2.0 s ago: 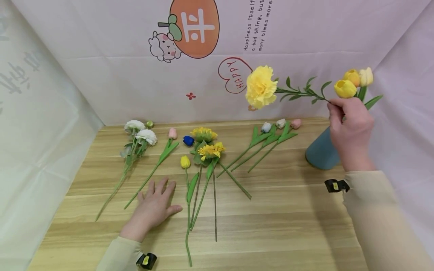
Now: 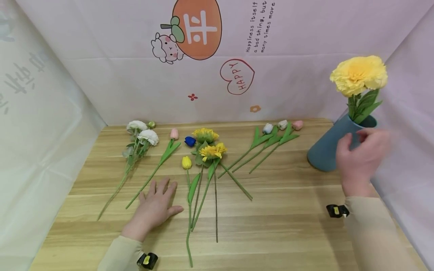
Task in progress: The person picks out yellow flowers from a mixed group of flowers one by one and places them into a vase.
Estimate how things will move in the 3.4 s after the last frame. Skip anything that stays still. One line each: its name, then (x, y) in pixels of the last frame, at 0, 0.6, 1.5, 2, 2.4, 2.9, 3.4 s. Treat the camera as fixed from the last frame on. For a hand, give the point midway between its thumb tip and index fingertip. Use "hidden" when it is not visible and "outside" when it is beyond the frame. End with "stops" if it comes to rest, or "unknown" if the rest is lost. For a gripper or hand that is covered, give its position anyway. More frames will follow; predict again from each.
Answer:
sunflower with brown stem: (215, 171) (215, 171) (217, 172) (227, 167) (234, 155) (243, 139) (256, 129)
right hand: (359, 135) (256, 164) (222, 191) (240, 176) (257, 165) (277, 143) (296, 128)

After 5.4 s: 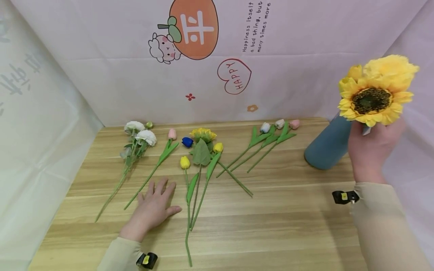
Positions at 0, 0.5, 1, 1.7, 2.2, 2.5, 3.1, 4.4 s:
sunflower with brown stem: (373, 102) (364, 108) stops
yellow tulip with bent stem: (189, 198) (189, 198) (189, 198) (189, 198) (189, 198) (189, 197) (189, 194) (220, 175)
right hand: (371, 107) (365, 129) (315, 145) (255, 168) (245, 184) (246, 186) (252, 183) (259, 176)

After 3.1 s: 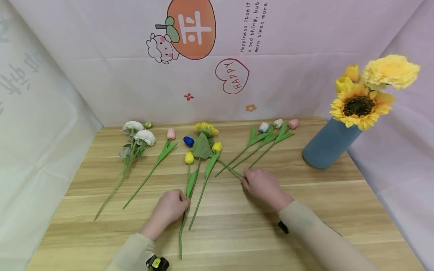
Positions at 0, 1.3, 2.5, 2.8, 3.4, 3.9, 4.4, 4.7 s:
yellow tulip with bent stem: (188, 193) (218, 174) (234, 176) (233, 176) (240, 170) (253, 149) (277, 138) (290, 136)
left hand: (190, 203) (225, 184) (204, 179) (195, 183) (190, 189) unknown
right hand: (250, 182) (257, 175) (242, 181) (238, 184) (247, 174) (269, 152) (300, 137) (314, 133)

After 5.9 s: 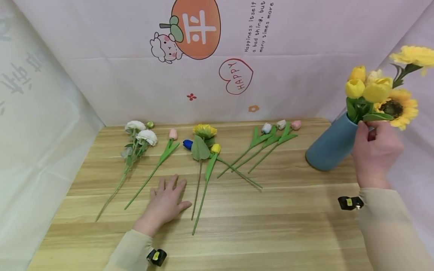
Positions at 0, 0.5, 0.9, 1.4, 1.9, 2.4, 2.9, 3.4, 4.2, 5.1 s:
yellow tulip with bent stem: (376, 102) (372, 86) stops
sunflower with large leaves: (201, 156) (201, 156) (201, 156) (201, 156) (202, 156) (236, 162) (244, 164) (243, 164) (247, 148) (269, 126)
right hand: (372, 122) (363, 132) (303, 146) (251, 167) (252, 170) (257, 167) (260, 168) (249, 178) (263, 160) (301, 122)

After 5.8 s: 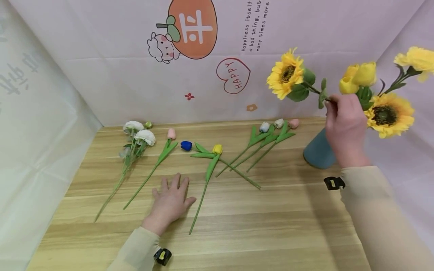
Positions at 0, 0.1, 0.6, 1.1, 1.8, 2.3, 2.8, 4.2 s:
sunflower with large leaves: (311, 87) (321, 83) (363, 63) (368, 70) (370, 85) (373, 91) stops
yellow tulip: (207, 182) (207, 182) (207, 182) (207, 182) (207, 182) (206, 183) (223, 181) (238, 177)
right hand: (335, 97) (343, 94) (371, 87) (370, 104) (365, 119) (351, 126) (289, 146) (245, 182)

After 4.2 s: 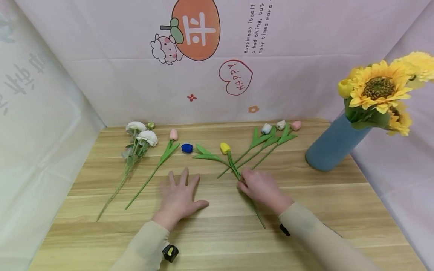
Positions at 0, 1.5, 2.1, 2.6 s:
yellow tulip: (239, 178) (283, 149) (305, 141) (349, 109)
right hand: (246, 184) (309, 149) (331, 135) (361, 117)

